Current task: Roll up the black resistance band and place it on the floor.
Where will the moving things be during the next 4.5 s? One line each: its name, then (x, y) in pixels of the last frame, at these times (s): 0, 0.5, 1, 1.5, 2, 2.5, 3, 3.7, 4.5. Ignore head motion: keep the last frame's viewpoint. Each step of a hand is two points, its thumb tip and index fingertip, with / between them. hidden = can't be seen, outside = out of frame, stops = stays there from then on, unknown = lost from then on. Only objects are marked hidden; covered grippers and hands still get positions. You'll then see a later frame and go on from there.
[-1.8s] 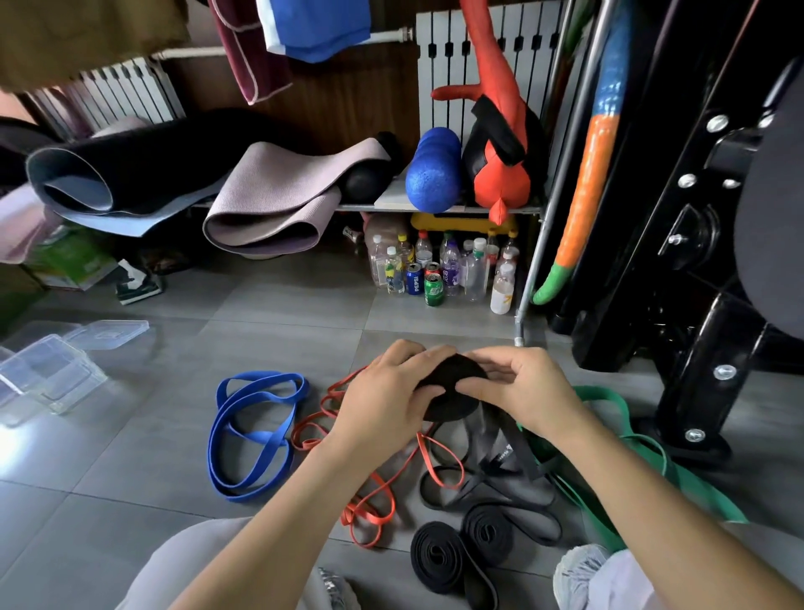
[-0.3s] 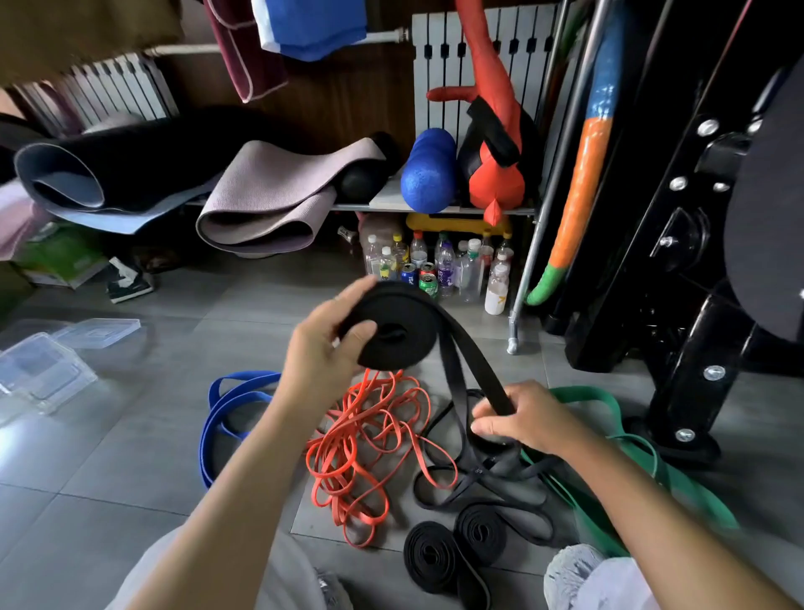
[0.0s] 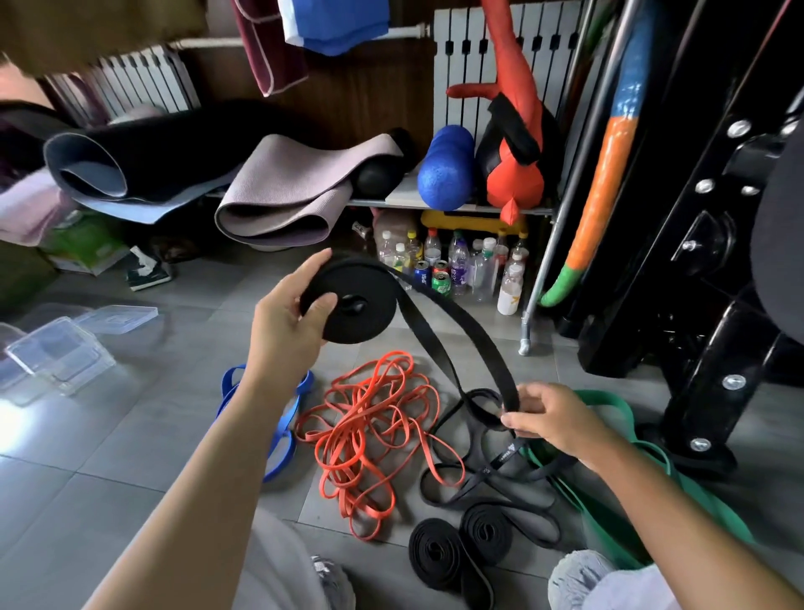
black resistance band: (353, 301) (384, 338) (449, 377) (450, 364) (479, 391) (465, 345) (471, 369) (455, 359) (475, 442)
left hand: (329, 295)/(328, 247) (364, 331)/(379, 284) (431, 372)/(452, 316) (424, 343)/(434, 327) (457, 397)/(488, 344) (439, 351)/(444, 300) (455, 366)/(442, 328) (437, 354)/(444, 303) (452, 433)/(447, 414)
right hand: (505, 424)/(504, 413) (512, 418)/(526, 415) (464, 380)/(465, 352) (484, 389)/(484, 356) (485, 393)/(486, 361) (502, 373)/(505, 337) (496, 372)/(506, 341) (496, 379)/(499, 354) (494, 445)/(495, 431)

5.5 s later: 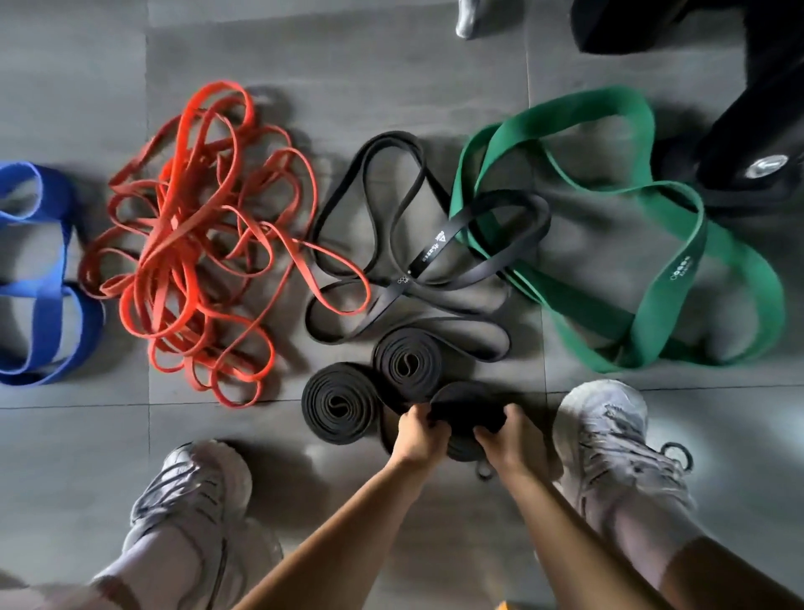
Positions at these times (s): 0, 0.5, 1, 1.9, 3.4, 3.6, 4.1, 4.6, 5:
black resistance band: (421, 252) (417, 258) (373, 240) hidden hidden hidden hidden hidden hidden
left hand: (444, 432)/(449, 429) (394, 321)/(394, 308) (378, 297)/(365, 224) unknown
right hand: (478, 424)/(501, 418) (460, 312)/(466, 289) (388, 274)/(380, 241) unknown

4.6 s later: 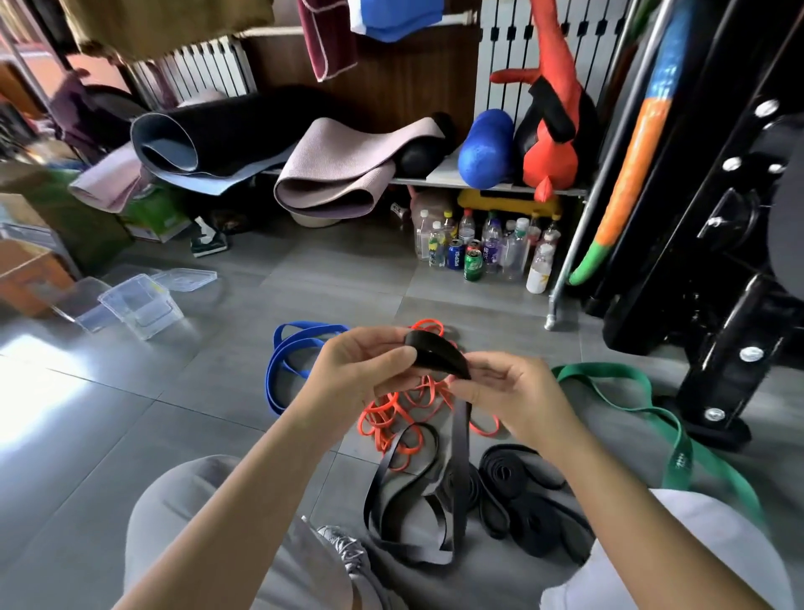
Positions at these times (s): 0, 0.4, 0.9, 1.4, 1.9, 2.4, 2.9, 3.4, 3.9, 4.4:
black resistance band: (436, 353) (443, 401) (444, 387) (448, 404) (452, 370) (460, 383) (459, 352) (444, 306) (456, 162) (451, 179)
left hand: (413, 358)/(425, 343) (431, 424)/(434, 372) (434, 404)/(429, 385) (439, 417)/(454, 380) (449, 393)/(454, 367) (447, 387)/(460, 358) (454, 362)/(457, 341) (434, 314)/(441, 285) (453, 177)/(454, 156) (442, 180)/(456, 140)
right hand: (448, 393)/(445, 364) (442, 414)/(434, 407) (448, 415)/(446, 385) (442, 418)/(429, 400) (454, 400)/(452, 366) (451, 401)/(447, 373) (459, 382)/(460, 359) (443, 336)/(448, 304) (462, 186)/(456, 163) (463, 227)/(459, 192)

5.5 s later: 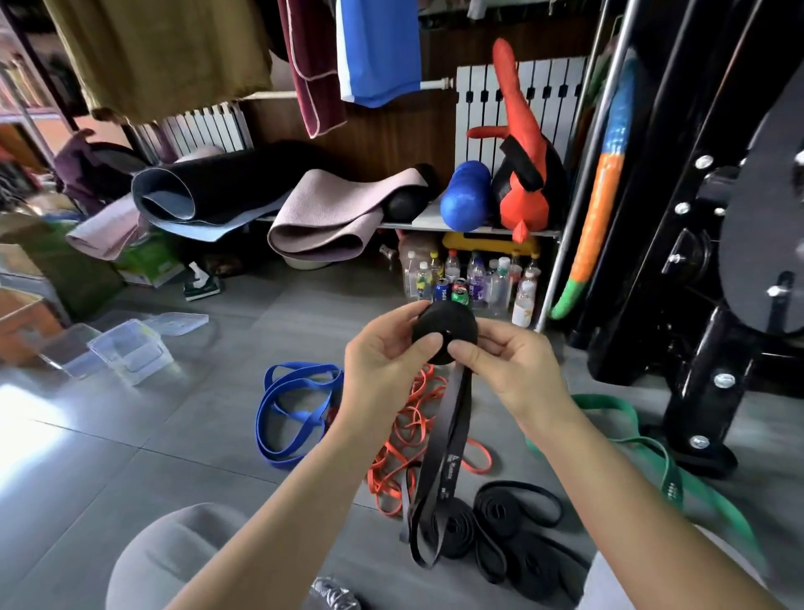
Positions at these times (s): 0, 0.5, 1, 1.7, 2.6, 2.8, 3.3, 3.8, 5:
black resistance band: (445, 331) (443, 345) (439, 350) (436, 309) (411, 281) (417, 300) (409, 289) (415, 248) (450, 281)
left hand: (439, 343)/(432, 305) (429, 345)/(458, 303) (431, 358)/(445, 320) (430, 318)/(421, 277) (398, 287)/(394, 237) (407, 307)/(401, 265) (399, 294)/(422, 243) (416, 255)/(419, 188) (430, 274)/(446, 226)
right hand: (446, 351)/(448, 322) (445, 367)/(448, 338) (444, 366)/(442, 338) (444, 328)/(451, 299) (428, 309)/(430, 281) (433, 317)/(428, 293) (431, 333)/(434, 307) (430, 278)/(431, 254) (473, 308)/(475, 278)

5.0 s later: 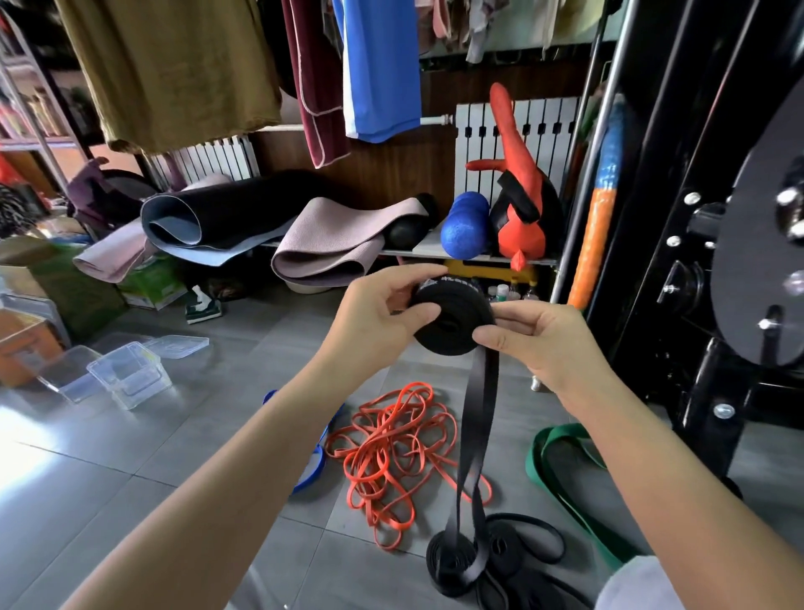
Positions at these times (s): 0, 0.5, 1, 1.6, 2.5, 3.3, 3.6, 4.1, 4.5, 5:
black resistance band: (450, 314) (449, 349) (445, 365) (443, 363) (399, 245) (389, 260) (363, 266) (342, 265) (318, 274) (384, 323)
left hand: (431, 307)/(446, 262) (437, 350)/(449, 292) (449, 348)/(455, 333) (430, 350)/(440, 329) (385, 244)/(396, 193) (371, 258)/(382, 208) (352, 263)/(361, 217) (331, 263)/(339, 218) (304, 270)/(311, 228) (372, 314)/(394, 273)
right hand: (472, 340)/(474, 311) (464, 360)/(465, 336) (454, 370)/(448, 344) (463, 379)/(461, 351) (513, 512)/(496, 507) (438, 423)/(435, 414) (472, 427)/(471, 453) (486, 463)/(489, 485) (515, 485)/(515, 500) (472, 473)/(475, 462)

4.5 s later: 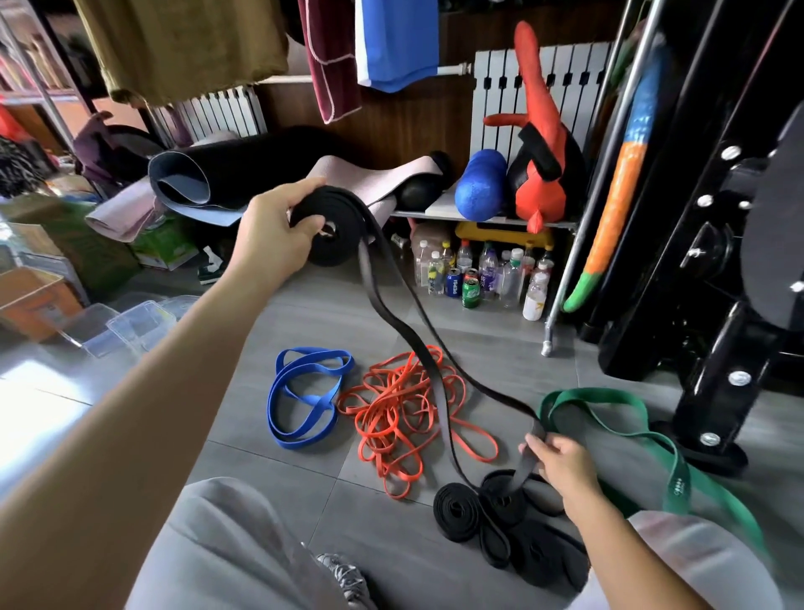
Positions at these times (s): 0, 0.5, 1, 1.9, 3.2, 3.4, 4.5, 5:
black resistance band: (330, 226) (399, 276) (422, 316) (450, 372) (451, 327) (455, 322) (467, 334) (463, 341)
left hand: (317, 221)/(323, 175) (387, 267)/(410, 224) (407, 309)/(437, 275) (436, 360)/(472, 325) (434, 318)/(436, 283) (433, 320)/(424, 295) (459, 336)/(443, 297) (452, 338)/(468, 281)
right hand: (524, 441)/(523, 455) (482, 429)/(485, 419) (445, 330)/(442, 291) (454, 373)/(457, 343) (474, 343)/(477, 312) (482, 336)/(485, 312) (497, 342)/(497, 314) (488, 333)/(488, 296)

